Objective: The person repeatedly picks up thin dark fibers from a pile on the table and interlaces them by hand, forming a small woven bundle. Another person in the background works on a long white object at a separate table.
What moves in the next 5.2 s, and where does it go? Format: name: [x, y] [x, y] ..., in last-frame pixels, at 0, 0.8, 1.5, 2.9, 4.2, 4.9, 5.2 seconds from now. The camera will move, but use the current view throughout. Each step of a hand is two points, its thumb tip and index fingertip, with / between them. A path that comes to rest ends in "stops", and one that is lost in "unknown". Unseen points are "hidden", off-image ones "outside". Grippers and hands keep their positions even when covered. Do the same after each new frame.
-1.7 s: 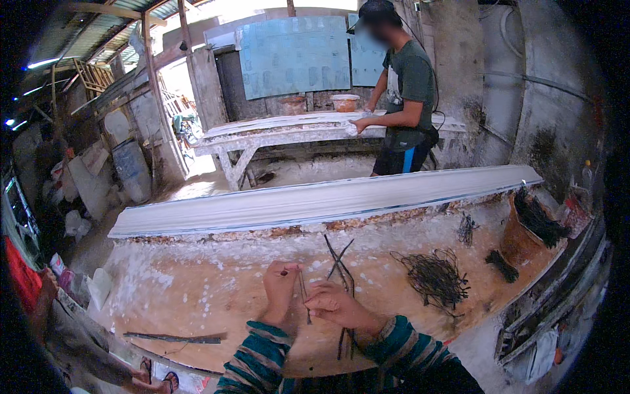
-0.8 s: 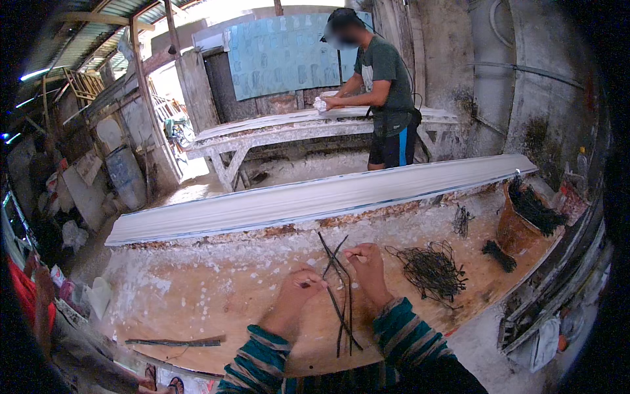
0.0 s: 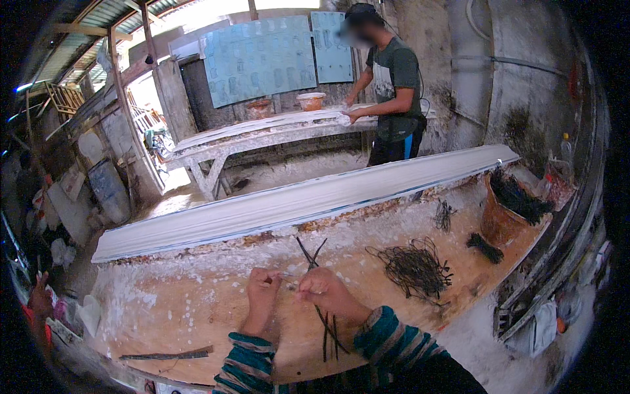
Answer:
knotted dark fiber loop: [290, 286] [328, 284] [279, 295] [319, 271] [402, 261] hidden hidden
thin dark fiber strip: [335, 323] [335, 323] [335, 323] [335, 323] [335, 323] [334, 305] [323, 284]
left hand: [280, 277]/[280, 275] [330, 307]/[329, 308] [264, 272]/[260, 274] [307, 288]/[309, 287] [308, 291]/[308, 286] [303, 287]/[303, 279] [300, 285]/[297, 273]
right hand: [300, 295]/[302, 291] [326, 260]/[326, 255] [294, 312]/[290, 307] [327, 259]/[329, 257] [399, 254]/[406, 251] [328, 279]/[333, 276] [316, 283]/[321, 277]

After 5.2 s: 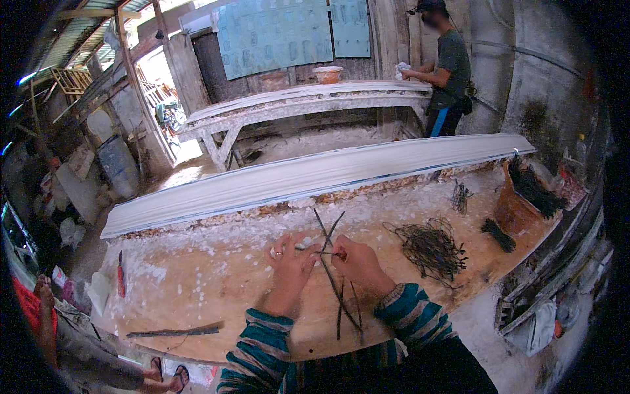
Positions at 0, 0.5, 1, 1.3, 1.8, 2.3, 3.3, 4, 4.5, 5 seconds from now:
thin dark fiber strip: [343, 258] [327, 243] [330, 222] [335, 217] [316, 190] [309, 189] [297, 227] [295, 233] [291, 249] [301, 235]
left hand: [316, 258]/[314, 246] [275, 242]/[276, 234] [267, 242]/[269, 236] [271, 246]/[273, 240] [319, 261]/[323, 255] [306, 253]/[311, 251] [300, 247]/[313, 254] [301, 248]/[308, 246] [310, 258]/[315, 250] [294, 244]/[299, 256]
right hand: [333, 258]/[338, 251] [340, 246]/[340, 257] [384, 211]/[375, 214] [392, 208]/[381, 197] [353, 237]/[346, 239] [342, 245]/[335, 249] [326, 266]/[320, 272] [329, 255]/[322, 259] [324, 266]/[319, 270] [328, 255]/[322, 251]

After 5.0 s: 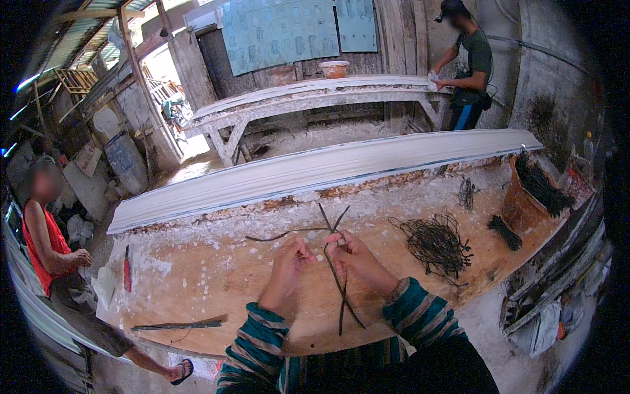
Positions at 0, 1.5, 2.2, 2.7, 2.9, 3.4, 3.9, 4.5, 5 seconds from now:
thin dark fiber strip: [303, 230] [326, 235] [344, 217] [332, 182] [326, 185] [316, 206] [314, 218] [304, 226] [294, 230]
left hand: [297, 239]/[303, 251] [318, 243]/[319, 228] [290, 245]/[290, 243] [316, 247]/[318, 248] [325, 250]/[328, 249] [325, 252]/[328, 251] [324, 252]/[327, 253] [314, 246]/[318, 248] [315, 245]/[315, 250]
right hand: [331, 249]/[325, 246] [362, 220]/[362, 237] [405, 198]/[397, 189] [337, 247]/[334, 248] [333, 250]/[330, 250] [332, 252]/[332, 249] [330, 253]/[333, 251] [331, 259]/[323, 253] [334, 247]/[327, 247]

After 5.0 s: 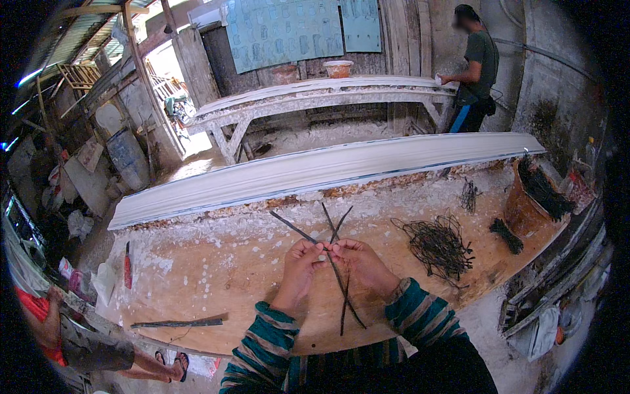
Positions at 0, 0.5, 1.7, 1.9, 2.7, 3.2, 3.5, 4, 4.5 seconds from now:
thin dark fiber strip: [297, 230] [311, 227] [347, 265] [344, 265] [345, 254] [342, 272] stops
left hand: [318, 245]/[317, 249] [322, 250]/[319, 252] [330, 257]/[327, 254] [330, 259]/[327, 254] [327, 257]/[317, 246] [324, 253]/[323, 247] [326, 253]/[327, 246] [328, 255]/[328, 249] [313, 244]/[312, 247]

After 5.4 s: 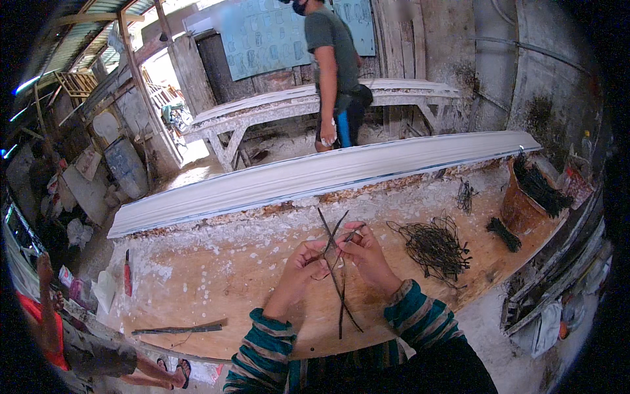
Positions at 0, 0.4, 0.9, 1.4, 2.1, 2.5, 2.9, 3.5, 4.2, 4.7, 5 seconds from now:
thin dark fiber strip: [345, 238] [347, 236] [324, 239] [342, 249] [309, 263] [327, 247] [350, 257] [308, 265] [348, 263] [331, 239] [305, 262]
left hand: [324, 259]/[324, 245] [317, 254]/[318, 245] [304, 248]/[300, 237] [328, 272]/[327, 247] [292, 239]/[291, 241] [318, 254]/[315, 255] [342, 283]/[335, 284] [290, 241]/[290, 241] [336, 277]/[339, 275] [311, 250]/[309, 252] [289, 242]/[287, 243]
right hand: [342, 245]/[347, 227] [343, 240]/[337, 237] [350, 243]/[341, 233] [354, 234]/[358, 222] [328, 285]/[323, 281] [338, 256]/[343, 253] [354, 232]/[356, 226] [326, 282]/[324, 281] [346, 242]/[349, 239] [355, 231]/[356, 226] [322, 279]/[318, 277]

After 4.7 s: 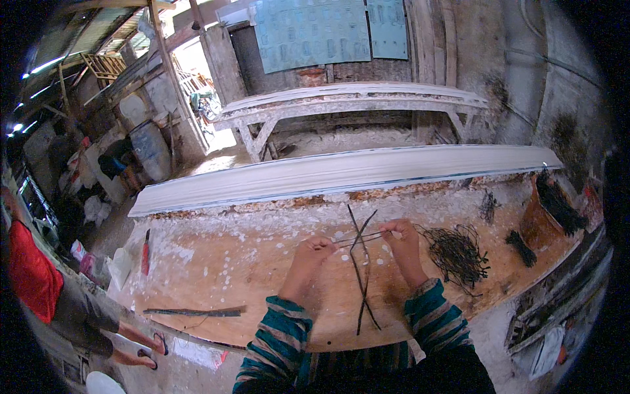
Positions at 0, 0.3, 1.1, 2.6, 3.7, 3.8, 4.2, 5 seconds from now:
thin dark fiber strip: [358, 238] [330, 260] [363, 253] [342, 252] [347, 237] [337, 241] [328, 258] [367, 244]
left hand: [337, 248]/[335, 250] [315, 239]/[313, 240] [356, 263]/[355, 260] [331, 244]/[330, 245] [321, 239]/[318, 239] [314, 235]/[312, 237] [316, 234]/[315, 236] [363, 260]/[363, 256]
right hand: [382, 233]/[383, 228] [347, 277]/[343, 274] [368, 247]/[369, 243] [351, 269]/[348, 264] [371, 239]/[373, 236] [362, 249]/[364, 246] [342, 284]/[342, 280] [372, 241]/[378, 239]

